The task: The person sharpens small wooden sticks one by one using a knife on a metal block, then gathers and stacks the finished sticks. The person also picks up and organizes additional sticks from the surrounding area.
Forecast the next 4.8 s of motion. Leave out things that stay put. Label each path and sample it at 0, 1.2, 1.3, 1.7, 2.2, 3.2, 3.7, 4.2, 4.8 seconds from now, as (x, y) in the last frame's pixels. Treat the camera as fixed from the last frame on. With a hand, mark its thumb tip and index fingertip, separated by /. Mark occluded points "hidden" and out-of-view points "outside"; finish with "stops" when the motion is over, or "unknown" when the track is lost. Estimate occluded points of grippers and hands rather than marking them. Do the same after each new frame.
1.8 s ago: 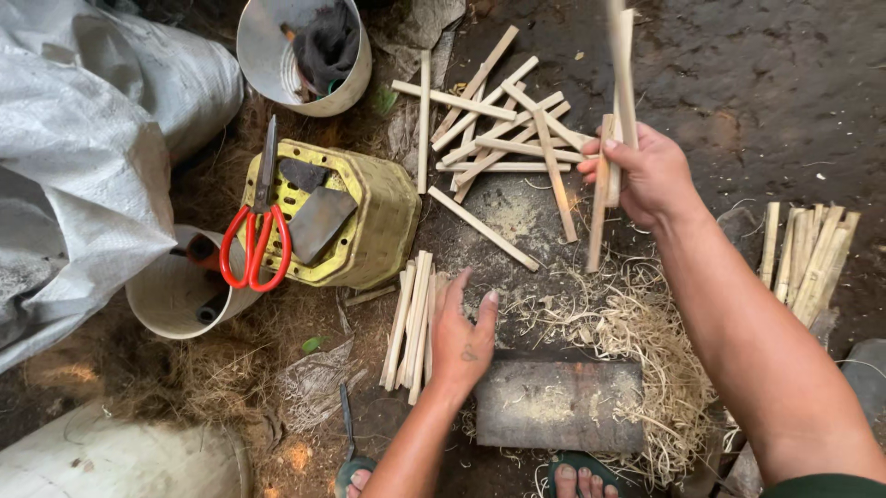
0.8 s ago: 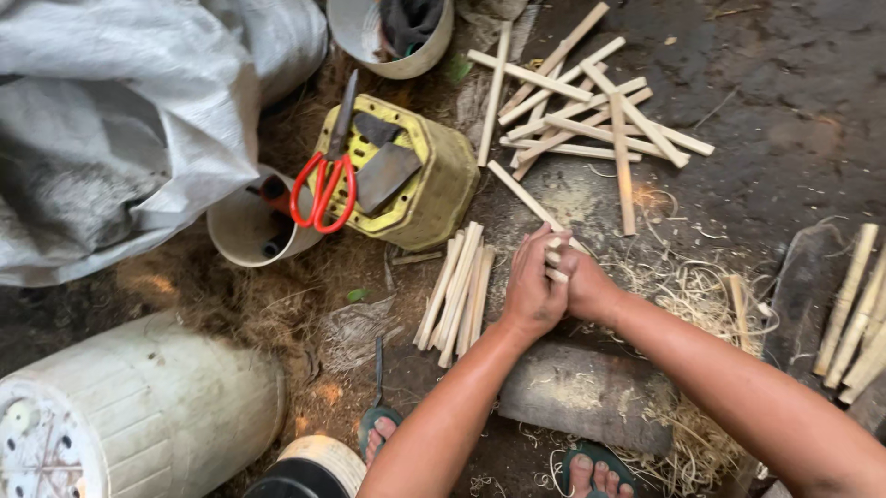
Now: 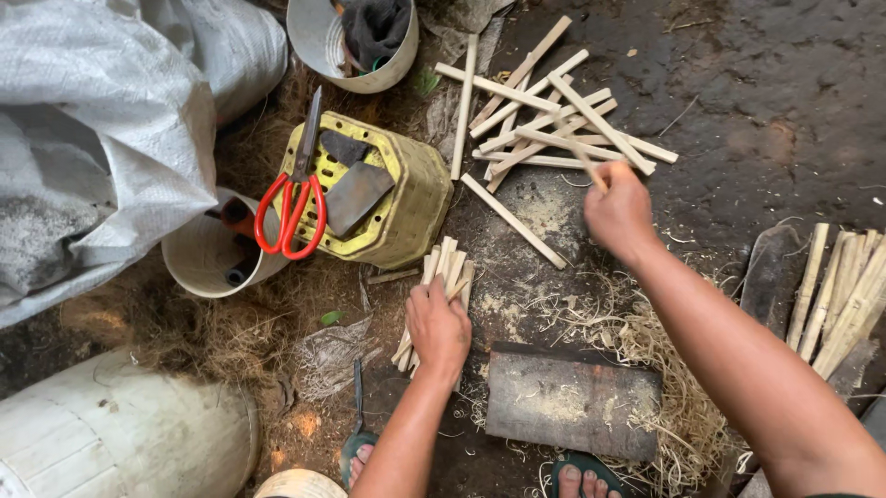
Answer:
handful of pale sticks: (590, 169) (604, 125) (532, 202) (452, 266) hidden hidden hidden hidden hidden
handful of pale sticks: hidden hidden hidden (588, 110) (563, 120) (587, 80) (437, 266) hidden hidden
handful of pale sticks: (498, 89) (498, 89) (498, 89) (498, 89) (498, 89) (498, 89) (498, 89) (498, 89) (474, 79)
left hand: (452, 300)/(440, 277) (475, 277)/(451, 256) (495, 271)/(470, 245) (466, 274)/(442, 253) (462, 292)/(439, 267) (465, 277)/(441, 256) (457, 265)/(458, 267) (459, 293)/(427, 267) (460, 300)/(429, 273)
right hand: (592, 187)/(595, 180) (586, 174)/(592, 181) (523, 248)/(521, 235) (530, 258)/(531, 246) (565, 169)/(573, 133) (582, 105)/(586, 97) (479, 311)/(473, 283) (538, 145)/(545, 124) (499, 83)/(477, 63)

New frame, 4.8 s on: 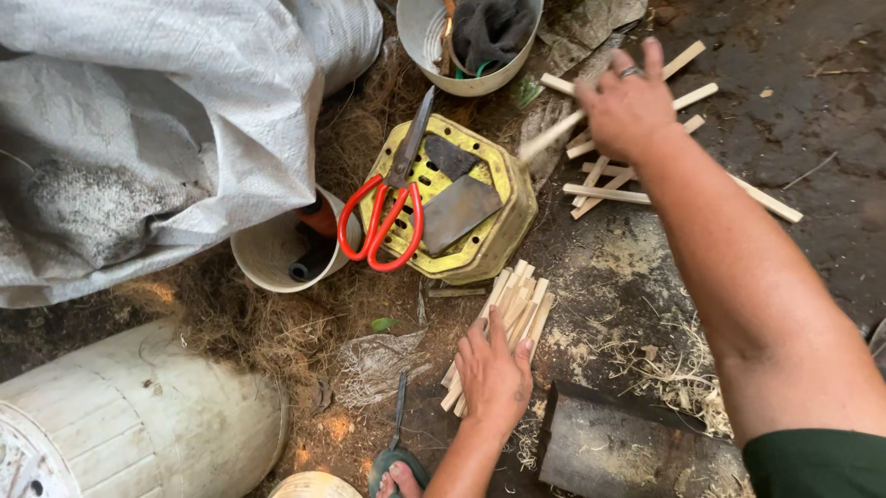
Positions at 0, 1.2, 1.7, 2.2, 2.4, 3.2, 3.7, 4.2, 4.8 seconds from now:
handful of pale sticks: (588, 108) (706, 121) (610, 346) (547, 348) hidden hidden hidden hidden hidden
handful of pale sticks: (612, 177) (612, 177) (612, 177) (612, 177) (612, 177) (755, 144) (764, 147) (776, 155) (677, 158)
left hand: (522, 343)/(490, 307) (512, 344)/(486, 309) (508, 335)/(492, 312) (543, 358)/(480, 311) (542, 357)/(485, 309) (541, 352)/(486, 309) (542, 352)/(487, 306) (537, 351)/(482, 307) (544, 350)/(487, 306)
right hand: (598, 110)/(575, 83) (684, 127)/(661, 114) (585, 334)/(577, 323) (523, 403)/(512, 396) (590, 316)/(584, 313) (732, 171)/(747, 163) (755, 155)/(756, 138) (734, 143)/(724, 133) (651, 182)/(650, 160)

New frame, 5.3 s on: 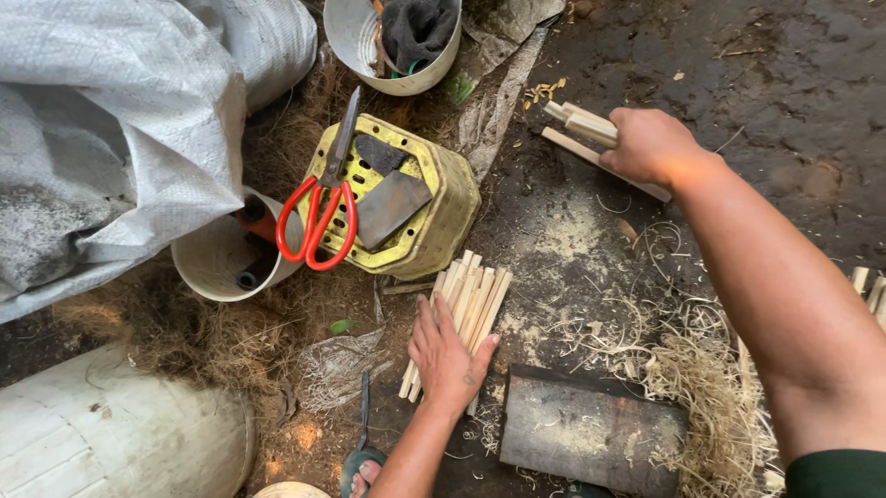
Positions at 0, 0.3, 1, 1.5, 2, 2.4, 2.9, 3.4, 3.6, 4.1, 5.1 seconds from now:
bundle of pale shaved sticks: (462, 313) (462, 313) (462, 313) (462, 313) (469, 338) (468, 337) (565, 320) outside outside outside (681, 458)
handful of pale sticks: (598, 138) (591, 144) (681, 242) (544, 320) hidden hidden hidden hidden hidden hidden hidden
left hand: (495, 337)/(434, 294) (495, 337)/(434, 294) (497, 345)/(418, 300) (491, 350)/(418, 314) (467, 322)/(442, 320) (476, 330)/(460, 323) (564, 408)/(505, 297) outside/(596, 456) outside/(604, 482) outside/(614, 493) outside/(622, 419)
right hand: (605, 164)/(614, 141) (596, 174)/(610, 149) (623, 230)/(631, 223) (531, 293)/(530, 288) (472, 327)/(475, 321) (465, 323)/(472, 316) (548, 376)/(556, 304) outside/(612, 460) outside outside/(627, 486) outside/(653, 432)

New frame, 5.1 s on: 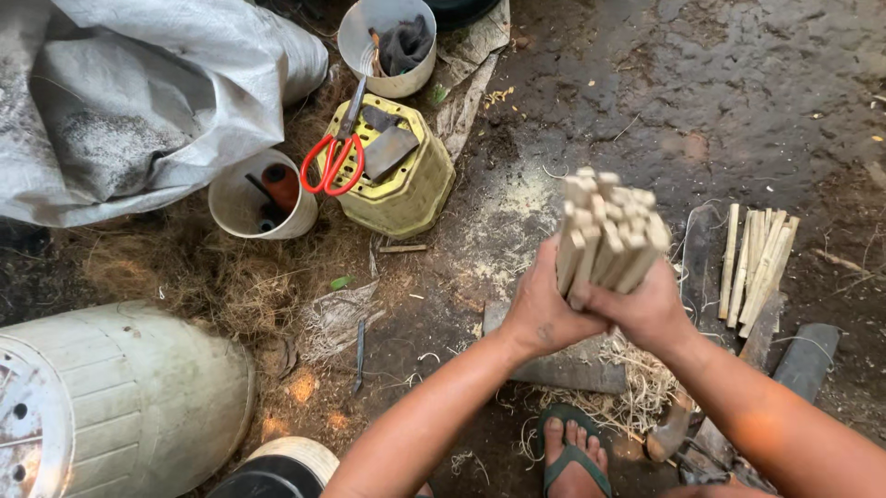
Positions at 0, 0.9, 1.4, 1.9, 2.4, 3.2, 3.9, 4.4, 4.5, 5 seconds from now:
bundle of pale shaved sticks: (606, 242) (573, 361) (583, 317) (563, 270) (580, 323) (569, 325) (566, 352) (557, 306) (555, 283) (563, 244)
left hand: (607, 325)/(568, 236) (566, 365)/(553, 316) (582, 364)/(567, 289) (584, 301)/(559, 254) (576, 338)/(569, 289) (560, 342)/(551, 288) (558, 354)/(553, 307) (558, 353)/(539, 294) (559, 350)/(538, 289) (578, 285)/(523, 226)
right hand: (583, 300)/(590, 244) (558, 349)/(555, 315) (551, 352)/(545, 307) (556, 270)/(551, 259) (564, 315)/(549, 280) (543, 335)/(546, 286) (539, 340)/(532, 315) (537, 345)/(545, 296) (537, 336)/(536, 299) (559, 261)/(537, 249)

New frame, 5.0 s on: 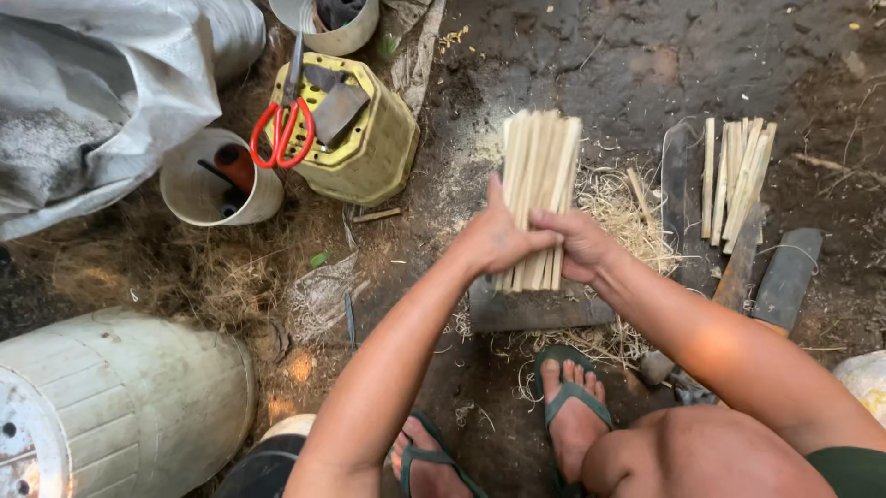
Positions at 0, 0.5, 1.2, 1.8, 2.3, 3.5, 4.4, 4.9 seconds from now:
bundle of pale shaved sticks: (536, 201) (585, 160) (563, 135) (503, 167) (467, 169) (441, 173) (452, 118) (464, 103)
bundle of rough darker sticks: (737, 180) (737, 180) (737, 180) (737, 180) (737, 180) (793, 127) (497, 117) (540, 120)
left hand: (554, 240)/(495, 187) (622, 210)/(529, 126) (652, 294)/(691, 202) (536, 174)/(496, 149) (455, 173)/(478, 161) (423, 167)/(462, 153) (463, 108)/(462, 120) (482, 124)/(433, 90)
right hand: (532, 218)/(512, 209) (586, 185)/(551, 152) (572, 144)/(532, 136) (497, 190)/(494, 168) (473, 199)/(501, 146) (778, 120)/(787, 116) (482, 106)/(478, 106) (528, 107)/(521, 106)

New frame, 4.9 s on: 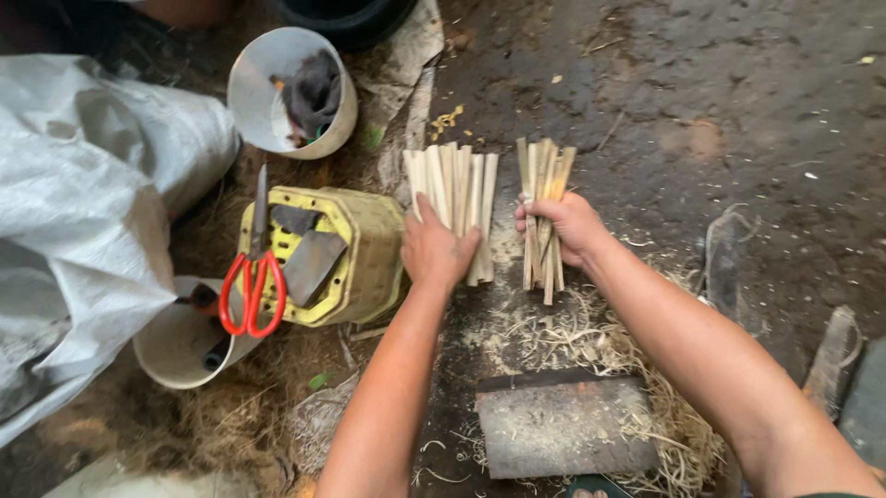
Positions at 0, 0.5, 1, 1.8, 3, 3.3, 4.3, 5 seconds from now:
bundle of rough darker sticks: (544, 217) (534, 362) (558, 423) (537, 456) (543, 436) (546, 431) (548, 413) (551, 412)
left hand: (476, 232)/(413, 195) (490, 303)/(503, 301) (526, 377)/(535, 363) (498, 396)/(517, 387) (528, 402)/(529, 389) (525, 400)/(526, 387) (529, 390)/(528, 375) (526, 387)/(527, 375)
right hand: (528, 205)/(520, 198) (519, 342)/(496, 316) (551, 397)/(532, 371) (541, 442)/(510, 393) (551, 420)/(533, 387) (554, 407)/(540, 384) (562, 388)/(553, 374) (570, 387)/(578, 373)

